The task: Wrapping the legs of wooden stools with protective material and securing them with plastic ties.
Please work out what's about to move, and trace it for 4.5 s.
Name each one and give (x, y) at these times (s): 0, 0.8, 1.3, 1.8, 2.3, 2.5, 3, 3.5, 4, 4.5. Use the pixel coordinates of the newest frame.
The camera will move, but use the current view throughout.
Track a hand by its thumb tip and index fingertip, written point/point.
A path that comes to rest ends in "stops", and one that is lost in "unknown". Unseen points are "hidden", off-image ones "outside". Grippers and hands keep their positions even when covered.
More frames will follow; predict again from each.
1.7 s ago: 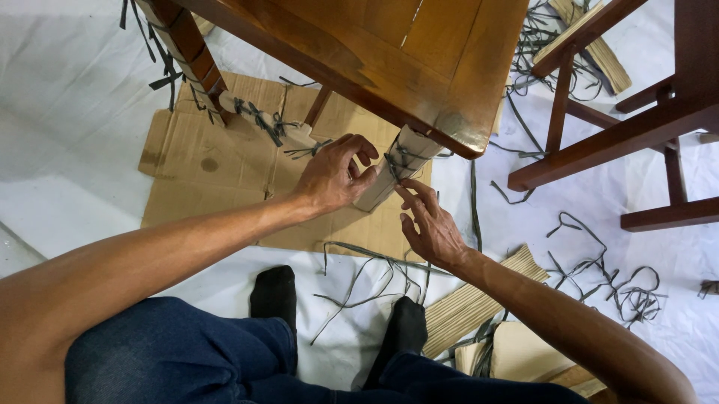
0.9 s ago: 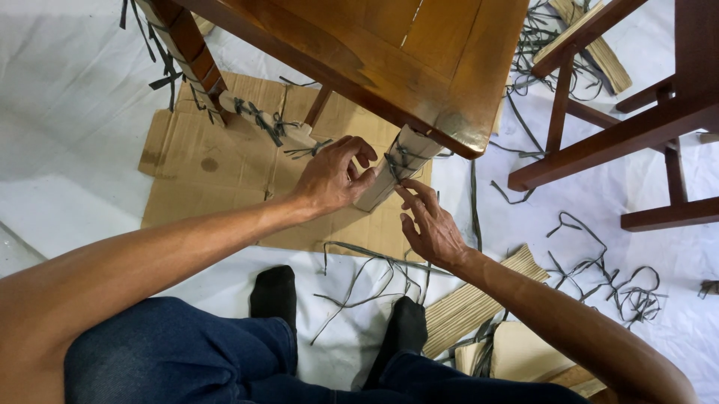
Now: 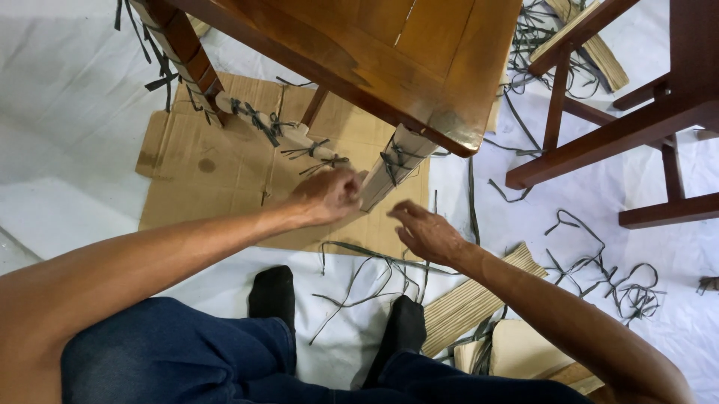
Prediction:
left hand: (358, 201)/(351, 194) (317, 243)/(316, 226) stops
right hand: (400, 233)/(393, 214) (423, 237)/(422, 224) stops

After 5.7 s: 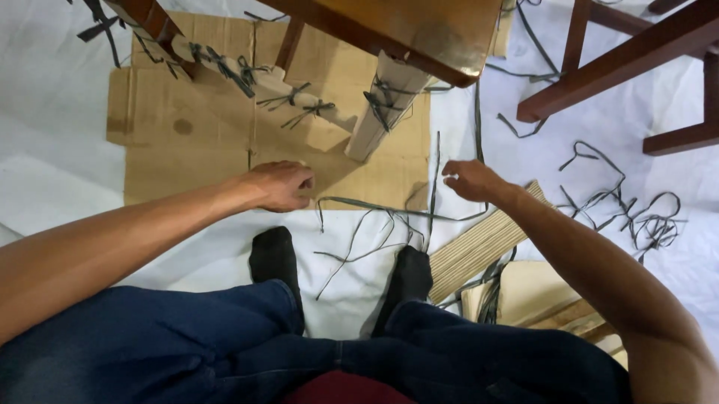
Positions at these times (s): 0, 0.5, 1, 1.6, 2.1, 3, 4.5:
dark plastic tie strip: (434, 191) (434, 191) (419, 203) (429, 143) (409, 117) (330, 192) (390, 200)
left hand: (304, 204)/(305, 187) (305, 204)/(303, 187) (305, 206)/(304, 188) (305, 198)/(302, 181) (325, 125)/(331, 92) (357, 123)/(355, 127) (353, 134)/(353, 135)
right hand: (445, 181)/(444, 176) (428, 224)/(426, 216) (422, 221)/(424, 213) (433, 140)/(443, 130) (411, 95)/(408, 91) (400, 143)/(419, 118) (424, 155)/(413, 143)

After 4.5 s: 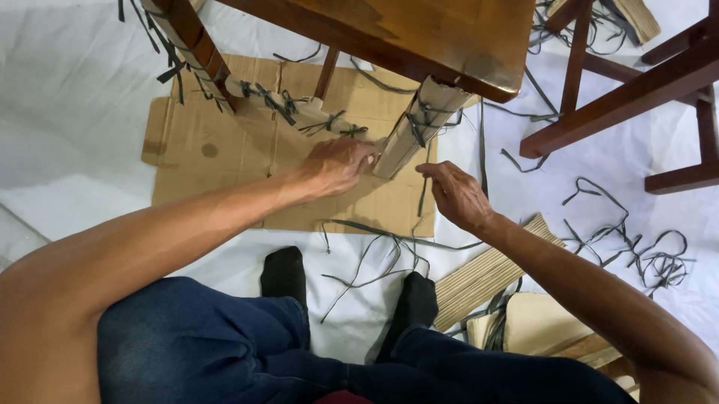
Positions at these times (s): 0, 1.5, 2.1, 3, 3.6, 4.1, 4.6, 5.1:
dark plastic tie strip: (424, 189) (394, 164) (394, 161) (394, 155) (403, 152) (402, 151) (404, 147) (402, 144)
left hand: (368, 157)/(367, 159) (363, 171)/(374, 165) (364, 172)/(374, 165) (386, 176)/(382, 176) (397, 154)/(392, 158) (388, 155)/(393, 142) (407, 144)/(398, 152) (388, 131)/(383, 132)
right hand: (433, 177)/(423, 166) (415, 169)/(413, 164) (413, 166)/(412, 162) (405, 160)/(404, 152) (407, 164)/(404, 159) (406, 162)/(407, 156) (405, 155)/(411, 153) (412, 160)/(417, 158)

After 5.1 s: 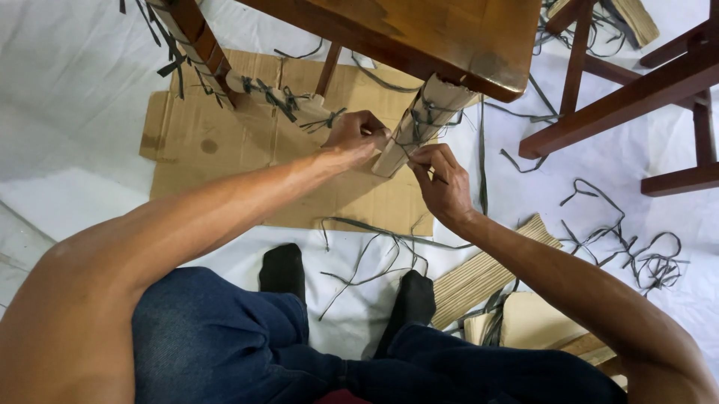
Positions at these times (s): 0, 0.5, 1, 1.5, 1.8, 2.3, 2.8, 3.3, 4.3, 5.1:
left hand: (389, 135)/(383, 136) (385, 110)/(383, 113) (389, 137)/(383, 131) (406, 163)/(398, 161) (403, 152)/(397, 150) (389, 134)/(389, 132) (400, 150)/(405, 138) (406, 151)/(406, 145) (405, 147)/(401, 144) (405, 144)/(401, 145)
right hand: (412, 164)/(418, 162) (431, 158)/(438, 159) (414, 153)/(421, 146) (406, 146)/(408, 140) (404, 156)/(404, 143) (403, 153)/(404, 150) (408, 160)/(405, 152) (407, 161)/(409, 152) (414, 154)/(418, 146) (412, 153)/(413, 144)

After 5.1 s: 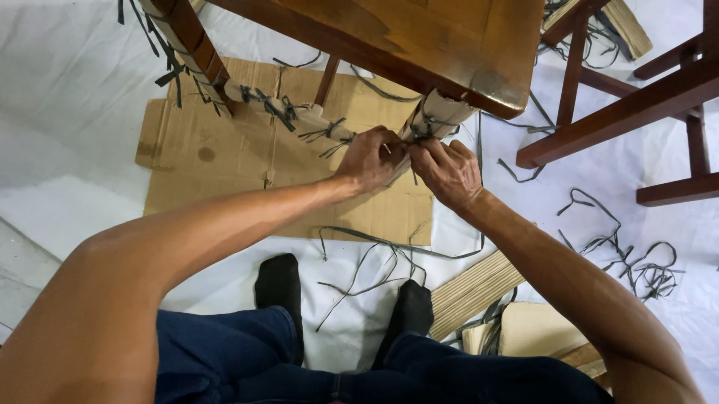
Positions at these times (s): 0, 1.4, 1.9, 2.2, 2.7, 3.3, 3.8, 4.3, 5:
left hand: (407, 149)/(402, 150) (407, 149)/(404, 147) (407, 153)/(401, 153) (407, 151)/(399, 154) (391, 148)/(388, 143) (387, 144)/(390, 141) (392, 142)/(388, 143) (400, 142)/(390, 141) (399, 145)/(395, 144)
right hand: (413, 159)/(415, 150) (418, 160)/(423, 161) (418, 165)/(422, 164) (416, 165)/(420, 163) (415, 169)/(425, 168) stops

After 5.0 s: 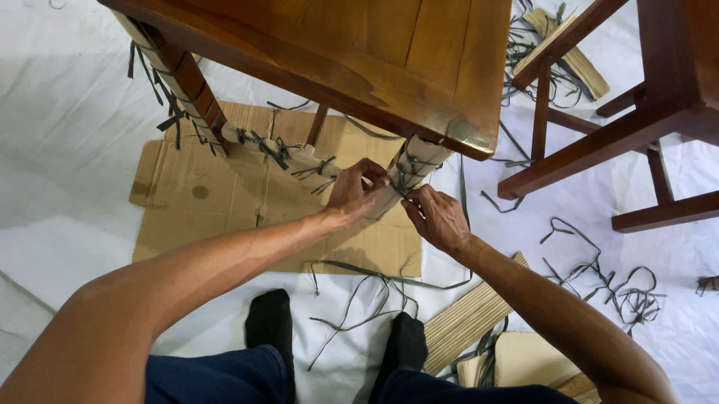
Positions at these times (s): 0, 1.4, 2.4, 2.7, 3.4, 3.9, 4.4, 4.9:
right hand: (406, 204)/(416, 199) (407, 205)/(414, 199) (407, 205)/(415, 200) (407, 205)/(416, 200) (408, 205)/(414, 199) (407, 229)/(411, 219) (414, 233)/(416, 225) (414, 234)/(417, 226)

